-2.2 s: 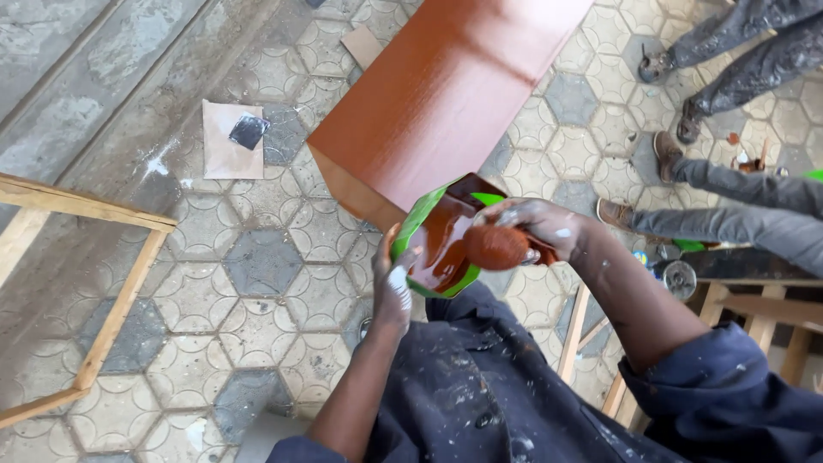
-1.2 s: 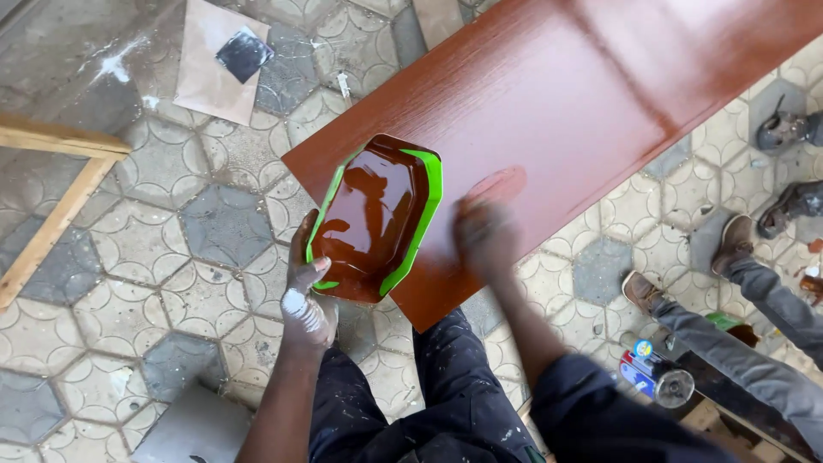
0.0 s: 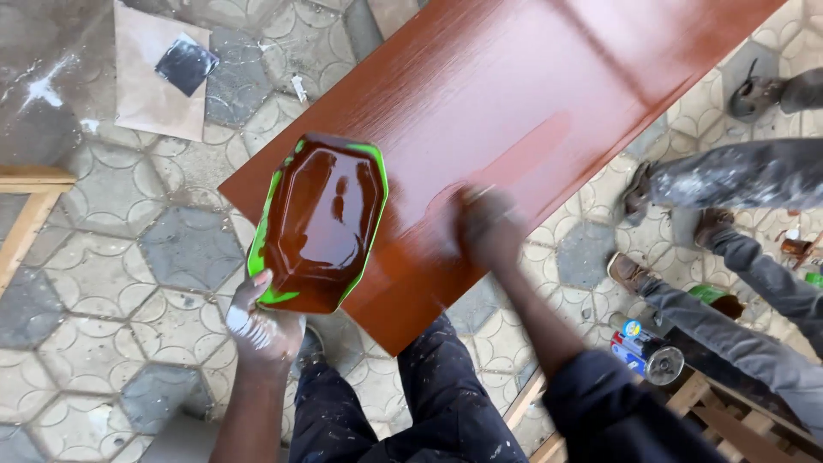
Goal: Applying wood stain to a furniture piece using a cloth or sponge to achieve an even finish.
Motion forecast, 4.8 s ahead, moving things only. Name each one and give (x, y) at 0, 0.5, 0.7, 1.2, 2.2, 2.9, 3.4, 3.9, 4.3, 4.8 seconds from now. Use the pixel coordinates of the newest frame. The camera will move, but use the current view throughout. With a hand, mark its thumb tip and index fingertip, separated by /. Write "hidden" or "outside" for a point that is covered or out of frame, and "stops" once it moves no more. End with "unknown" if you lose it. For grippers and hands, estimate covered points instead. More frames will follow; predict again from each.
green plastic stain container: (319, 224) (333, 203) (324, 203) (326, 190) (306, 189) (231, 250) outside outside outside outside
stain-soaked cloth pad: (463, 208) (478, 185) (484, 176) (501, 150) hidden (430, 176) (298, 445) outside outside outside
left hand: (269, 277)/(262, 234) (284, 247)/(278, 206) (270, 242)/(265, 201) (271, 238)/(281, 212) (252, 245)/(250, 213) (182, 323)/(175, 277) outside outside outside outside
right hand: (466, 213)/(480, 202) (423, 244)/(418, 239) (333, 315)/(335, 302) (511, 137)/(522, 150) (343, 295)/(345, 284) (422, 185)/(425, 173) (298, 453)/(299, 424) outside outside outside

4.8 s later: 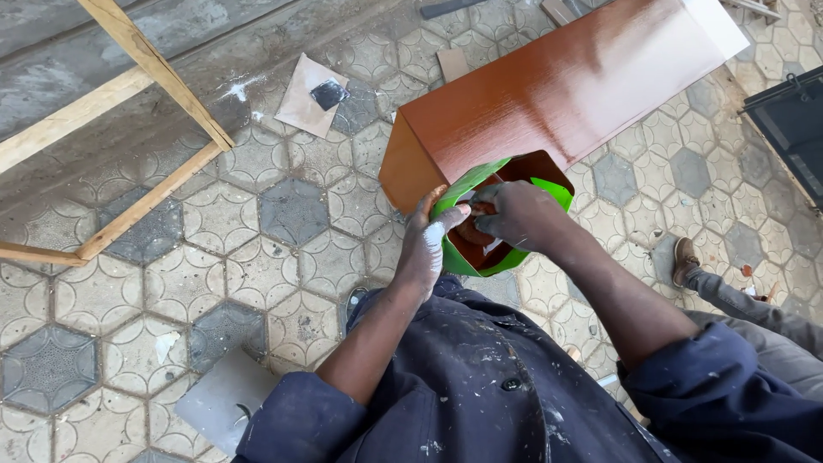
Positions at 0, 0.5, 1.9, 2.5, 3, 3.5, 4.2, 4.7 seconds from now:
green plastic stain container: (499, 215) (489, 197) (457, 78) (449, 61) (458, 45) (452, 60) (463, 44) (463, 44)
stain-soaked cloth pad: (476, 224) (496, 244) (490, 125) (528, 110) (422, 155) (569, 98) (569, 84) hidden
left hand: (480, 204)/(459, 183) (479, 196)/(445, 180) (442, 94)/(428, 81) (430, 72)/(420, 57) (437, 52)/(433, 46) (432, 69)/(426, 57) (445, 51)/(441, 43) (435, 50)/(427, 43)
right hand: (473, 223)/(477, 213) (512, 228)/(498, 226) (497, 124)/(500, 121) (537, 105)/(534, 111) (425, 156)/(430, 159) (571, 97)/(573, 94) (571, 90)/(572, 89) (411, 153)/(418, 155)

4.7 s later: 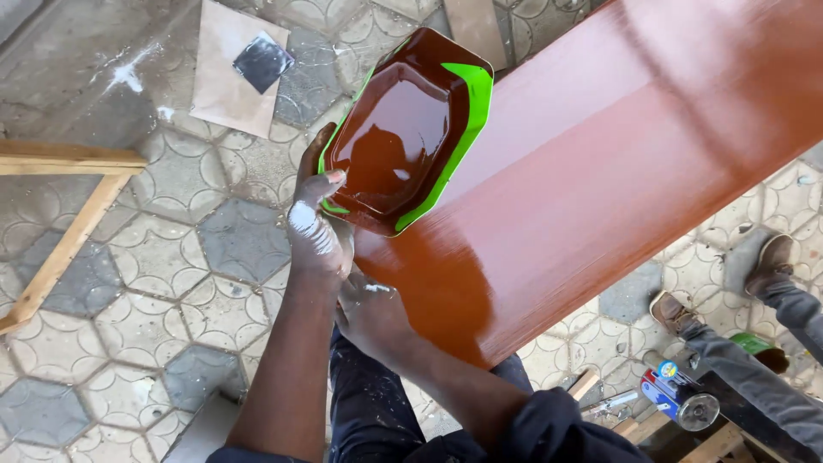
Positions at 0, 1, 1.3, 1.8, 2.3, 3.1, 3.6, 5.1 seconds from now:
green plastic stain container: (404, 134) (365, 118) (333, 130) (214, 235) outside outside outside (355, 78)
stain-soaked cloth pad: hidden hidden (618, 79) (259, 337) outside outside outside hidden
left hand: (331, 183)/(328, 133) (305, 169)/(309, 116) (262, 188)/(270, 138) (117, 306)/(124, 225) outside outside outside (290, 93)/(282, 48)
right hand: (338, 295)/(352, 296) (390, 204)/(397, 232) (622, 75)/(624, 78) (264, 349)/(278, 327) outside outside outside (392, 188)/(397, 180)

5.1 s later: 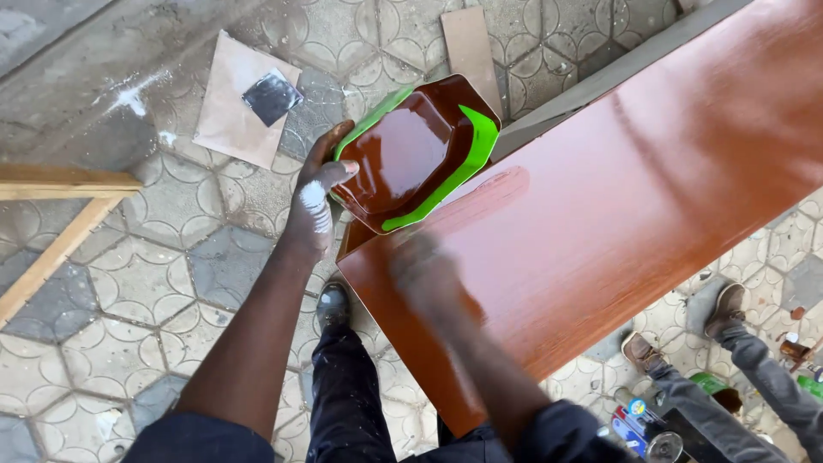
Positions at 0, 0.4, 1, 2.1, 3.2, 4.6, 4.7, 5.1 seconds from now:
green plastic stain container: (411, 154) (413, 151) (399, 139) (496, 117) (472, 160) outside outside outside
stain-soaked cloth pad: hidden (616, 126) hidden hidden (554, 106) outside outside outside
left hand: (354, 165)/(347, 122) (370, 170)/(376, 125) (352, 152)/(349, 114) (435, 131)/(431, 97) (424, 221)/(409, 185) outside outside outside
right hand: (417, 240)/(422, 233) (626, 132)/(631, 125) (364, 262)/(366, 251) (376, 259)/(372, 264) (551, 108)/(553, 99) outside outside outside

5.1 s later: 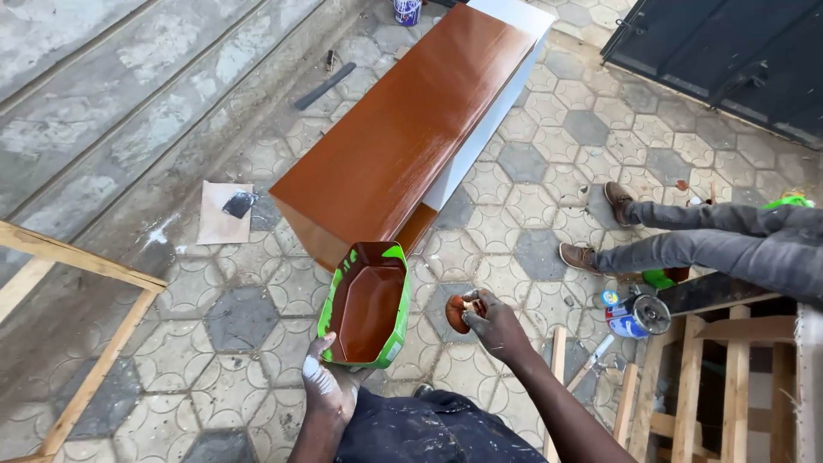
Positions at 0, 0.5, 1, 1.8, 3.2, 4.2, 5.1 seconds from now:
green plastic stain container: (365, 305) (248, 337) (290, 370) (424, 461) (507, 454) (496, 255) (534, 152)
stain-soaked cloth pad: (459, 313) (370, 345) (397, 389) (511, 458) outside (517, 285) (562, 125)
left hand: (333, 335)/(339, 320) (201, 372)/(214, 346) (241, 407)/(252, 376) outside/(369, 458) outside/(452, 429) (482, 256)/(462, 247) (522, 154)/(500, 157)
right hand: (469, 314)/(465, 306) (378, 347)/(381, 342) (408, 393)/(410, 385) (526, 462)/(525, 437) outside/(513, 446) (510, 267)/(513, 276) (569, 117)/(558, 120)

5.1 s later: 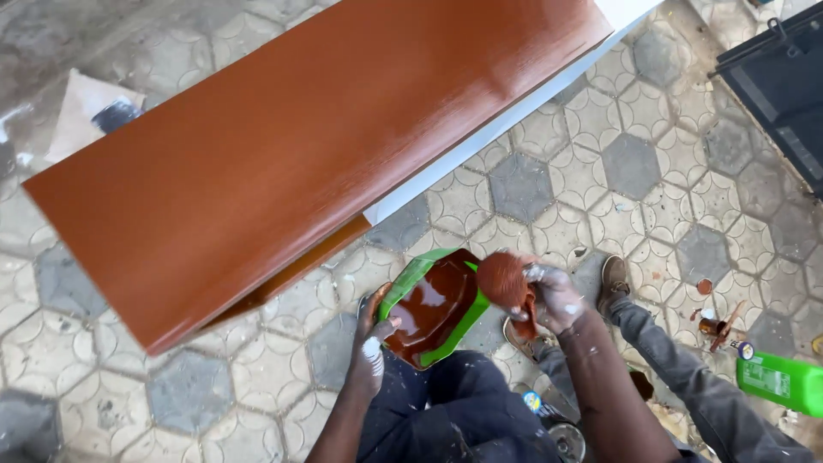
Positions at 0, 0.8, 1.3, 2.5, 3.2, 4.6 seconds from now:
green plastic stain container: (433, 307) (429, 221) (413, 228) (457, 208) (499, 151) (518, 156)
stain-soaked cloth pad: (504, 280) (464, 157) (426, 165) (511, 106) (547, 79) (595, 46)
left hand: (399, 318)/(387, 280) (411, 233)/(404, 221) (397, 243)/(395, 235) (445, 222)/(437, 215) (483, 161)/(479, 155) (500, 161)/(492, 154)
right hand: (521, 274)/(504, 265) (467, 161)/(474, 153) (427, 172)/(430, 172) (510, 108)/(514, 110) (554, 81)/(555, 79) (603, 49)/(603, 48)

